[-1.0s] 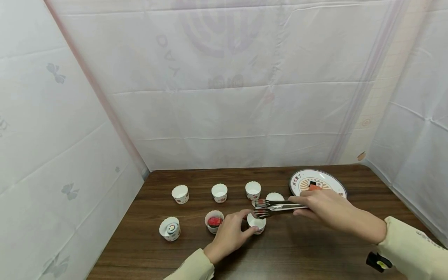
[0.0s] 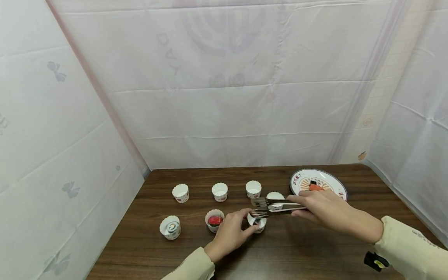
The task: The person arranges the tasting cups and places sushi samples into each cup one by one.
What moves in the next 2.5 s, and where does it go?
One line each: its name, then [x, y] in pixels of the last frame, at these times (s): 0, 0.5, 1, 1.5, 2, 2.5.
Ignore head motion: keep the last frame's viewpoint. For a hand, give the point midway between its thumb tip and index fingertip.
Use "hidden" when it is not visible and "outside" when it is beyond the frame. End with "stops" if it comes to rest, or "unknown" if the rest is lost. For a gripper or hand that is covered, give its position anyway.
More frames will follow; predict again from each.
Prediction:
metal serving tongs: [279, 206] [280, 205] [287, 200] [292, 196] [298, 193] [303, 191]
left hand: [251, 219] [250, 219] [251, 219] [251, 219] [241, 209] [228, 197]
right hand: [285, 209] [286, 207] [291, 203] [298, 199] [301, 197] [307, 194]

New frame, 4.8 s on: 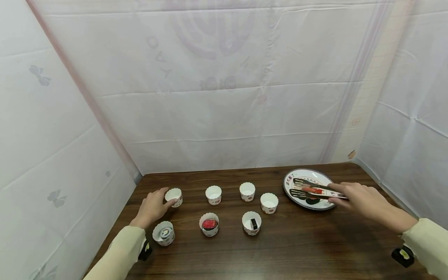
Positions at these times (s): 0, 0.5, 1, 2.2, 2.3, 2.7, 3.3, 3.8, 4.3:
metal serving tongs: [318, 190] [323, 190] [329, 191] [331, 185] [331, 185] [329, 186] [329, 186] [328, 184] [324, 179]
orange shrimp nigiri sushi: [313, 190] [313, 190] [313, 188] [316, 183] [316, 183] [314, 184] [313, 184] [312, 183] [307, 179]
right hand: [323, 194] [326, 193] [334, 196] [335, 191] [334, 191] [333, 193] [333, 190] [332, 188] [329, 183]

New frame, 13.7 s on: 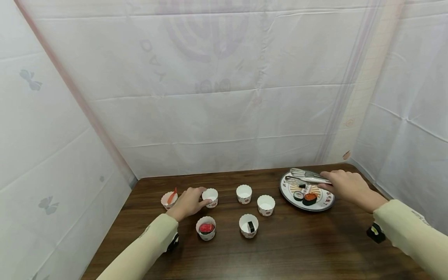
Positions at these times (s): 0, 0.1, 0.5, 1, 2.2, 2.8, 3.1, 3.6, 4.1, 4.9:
metal serving tongs: [312, 178] [313, 180] [319, 181] [321, 182] [322, 184] [322, 184] [322, 184] [322, 183] [322, 181] [314, 175]
white sushi with seaweed band: [302, 186] [302, 186] [302, 186] [302, 186] [305, 182] [305, 182] [305, 182] [305, 181] [305, 179] [297, 172]
right hand: [315, 182] [316, 183] [320, 185] [323, 186] [324, 189] [324, 189] [324, 189] [324, 188] [324, 185] [319, 177]

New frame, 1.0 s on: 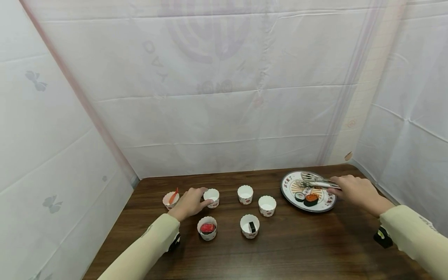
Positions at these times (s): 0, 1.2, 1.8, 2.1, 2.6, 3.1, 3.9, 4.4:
metal serving tongs: [323, 183] [324, 185] [324, 185] [324, 185] [323, 184] [324, 182] [315, 175] [305, 174]
white sushi with seaweed band: [305, 184] [306, 183] [306, 183] [306, 183] [307, 182] [307, 180] [298, 173] [286, 172]
right hand: [325, 187] [325, 189] [325, 190] [325, 190] [325, 189] [326, 186] [320, 178] [308, 177]

